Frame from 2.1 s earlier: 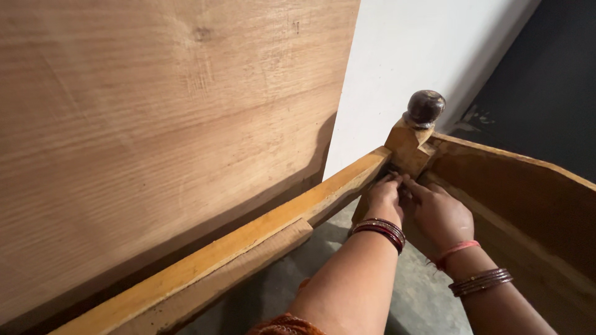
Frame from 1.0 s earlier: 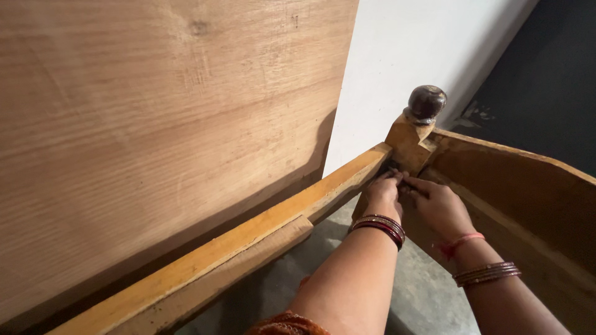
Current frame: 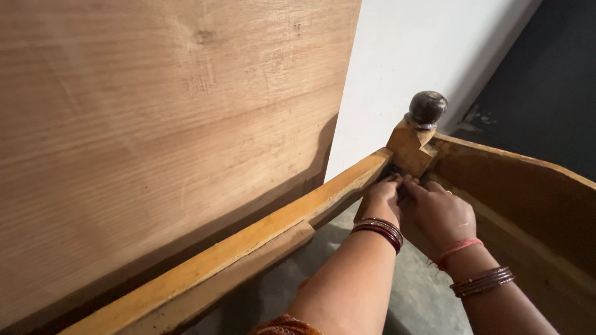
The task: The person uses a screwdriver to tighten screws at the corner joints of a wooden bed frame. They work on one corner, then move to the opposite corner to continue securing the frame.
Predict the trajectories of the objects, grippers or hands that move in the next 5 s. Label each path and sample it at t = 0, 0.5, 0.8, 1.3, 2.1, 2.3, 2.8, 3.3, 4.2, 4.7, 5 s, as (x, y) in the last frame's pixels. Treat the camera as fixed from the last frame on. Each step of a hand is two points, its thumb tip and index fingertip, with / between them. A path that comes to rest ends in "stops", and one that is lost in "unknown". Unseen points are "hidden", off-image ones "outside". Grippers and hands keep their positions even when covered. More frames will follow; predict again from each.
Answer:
left hand: (399, 178)/(404, 176) (399, 178)/(398, 171) (397, 179)/(397, 176) (395, 181)/(396, 172) (392, 176)/(397, 171) (392, 172)/(393, 170) (393, 177)/(396, 172) (392, 169)/(404, 173) (397, 180)/(401, 174) (394, 175)/(399, 173) (396, 175)/(402, 175)
right hand: (410, 199)/(406, 181) (408, 196)/(407, 182) (408, 196)/(405, 182) (410, 202)/(406, 183) (402, 189)/(400, 182) (402, 193)/(401, 186) (411, 189)/(412, 188) (405, 195)/(414, 198) (414, 197)/(417, 186) (410, 195)/(413, 183) (413, 194)/(414, 181)

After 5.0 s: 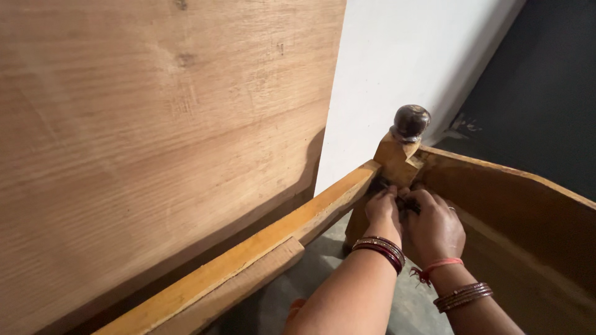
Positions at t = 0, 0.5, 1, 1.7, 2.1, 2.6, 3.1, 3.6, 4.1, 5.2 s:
black-handled screwdriver: (408, 202) (403, 202) (407, 199) (399, 196) (406, 197) (408, 201) (404, 204) (405, 203) (396, 208) (386, 212)
left hand: (393, 188)/(399, 187) (390, 189)/(394, 184) (394, 188)/(398, 183) (395, 185)/(401, 182) (388, 190)/(395, 185) (395, 190)/(400, 183) (394, 186)/(399, 183) (398, 189)/(402, 184) (390, 198)/(397, 194) (382, 203)/(393, 201)
right hand: (410, 209)/(411, 196) (410, 211)/(408, 197) (409, 204)/(408, 194) (397, 201)/(396, 192) (408, 196)/(414, 199) (406, 200)/(415, 199) (403, 208)/(413, 203) (399, 203)/(405, 198) (395, 214)/(402, 196) (388, 216)/(382, 209)

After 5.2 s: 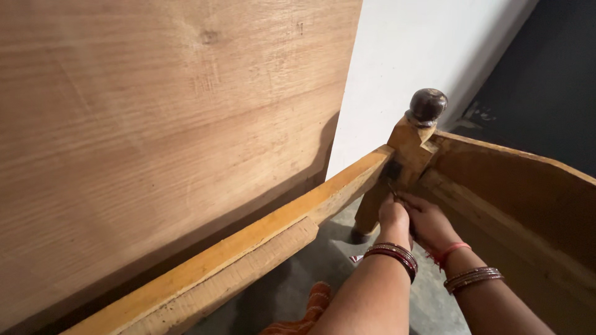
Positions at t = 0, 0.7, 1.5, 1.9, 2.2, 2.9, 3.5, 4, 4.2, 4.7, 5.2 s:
black-handled screwdriver: (399, 198) (405, 199) (405, 198) (403, 199) (400, 199) (400, 200) (408, 198) (390, 198) (389, 198) (395, 194) (409, 213)
left hand: (394, 191)/(406, 189) (401, 195)/(404, 185) (399, 191)/(405, 184) (397, 192)/(403, 185) (396, 194)/(402, 186) (391, 187)/(390, 186) (394, 181)/(385, 185) (390, 177)/(383, 180) (392, 177)/(386, 180) (394, 177)/(390, 180) (403, 182)/(402, 185)
right hand: (401, 202)/(395, 196) (405, 202)/(403, 195) (405, 198)/(403, 189) (405, 199)/(401, 190) (403, 201)/(400, 191) (400, 201)/(399, 196) (404, 198)/(403, 192) (393, 205)/(392, 198) (389, 192)/(390, 197) (397, 191)/(407, 207) (406, 198)/(402, 217)

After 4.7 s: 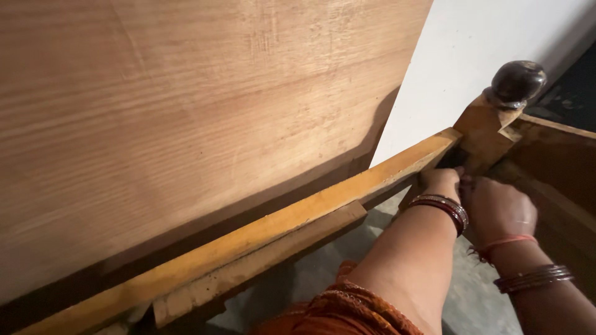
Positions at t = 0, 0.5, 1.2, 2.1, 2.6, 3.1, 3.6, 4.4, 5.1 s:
black-handled screwdriver: (465, 188) (481, 211) (485, 202) (477, 208) (482, 197) (476, 192) (478, 204) (484, 195) (485, 192)
left hand: (462, 167)/(456, 170) (473, 173)/(469, 176) (474, 171)/(474, 175) (471, 176)/(465, 177) (472, 176)/(464, 176) (469, 176)/(470, 173) (456, 179)/(467, 177) (470, 174)/(477, 172) (476, 174)/(474, 171)
right hand: (468, 185)/(478, 204) (479, 193)/(470, 214) (473, 203)/(476, 203) (479, 198)/(467, 196) (475, 197)/(472, 199) (470, 194)/(474, 196) (476, 188)/(478, 221) (488, 185)/(487, 207) (486, 195)/(482, 199)

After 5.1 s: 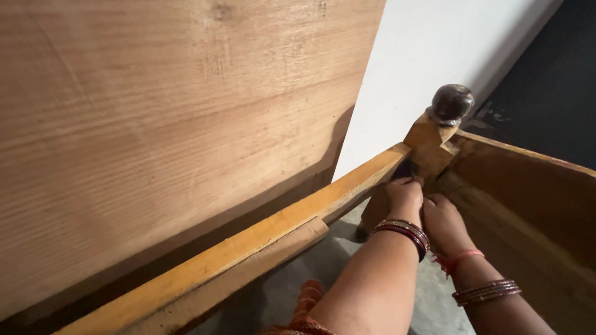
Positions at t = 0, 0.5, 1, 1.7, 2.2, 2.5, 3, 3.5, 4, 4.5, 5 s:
left hand: (420, 180)/(418, 178) (424, 181)/(419, 180) (427, 179)/(421, 184) (430, 175)/(430, 178) (429, 174)/(429, 176) (430, 173)/(432, 177) (429, 173)/(431, 176) (428, 172)/(429, 175) (429, 170)/(429, 174) (428, 173)/(428, 169) (428, 172)/(429, 174)
right hand: (424, 199)/(422, 203) (423, 198)/(428, 203) (431, 203)/(434, 206) (437, 193)/(426, 202) (429, 189)/(428, 194) (434, 187)/(425, 200) (429, 194)/(429, 195) (430, 188)/(421, 198) (431, 191)/(433, 190) (431, 181)/(425, 187) (433, 201)/(436, 197)

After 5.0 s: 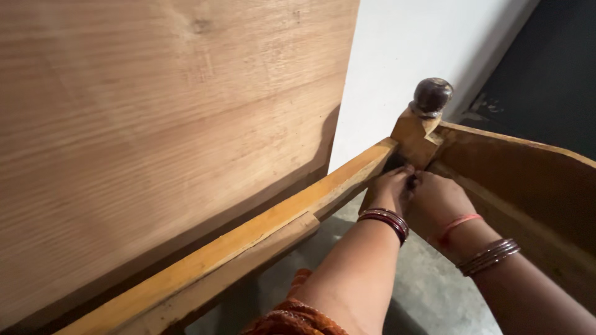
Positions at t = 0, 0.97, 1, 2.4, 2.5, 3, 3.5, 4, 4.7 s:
right hand: (414, 196)/(419, 192) (420, 181)/(415, 181) (419, 180)/(416, 179) (422, 181)/(417, 190) (417, 183)/(420, 184) (425, 208)/(418, 190) (407, 200)/(413, 188) (418, 201)/(415, 187) (414, 200)/(405, 177)

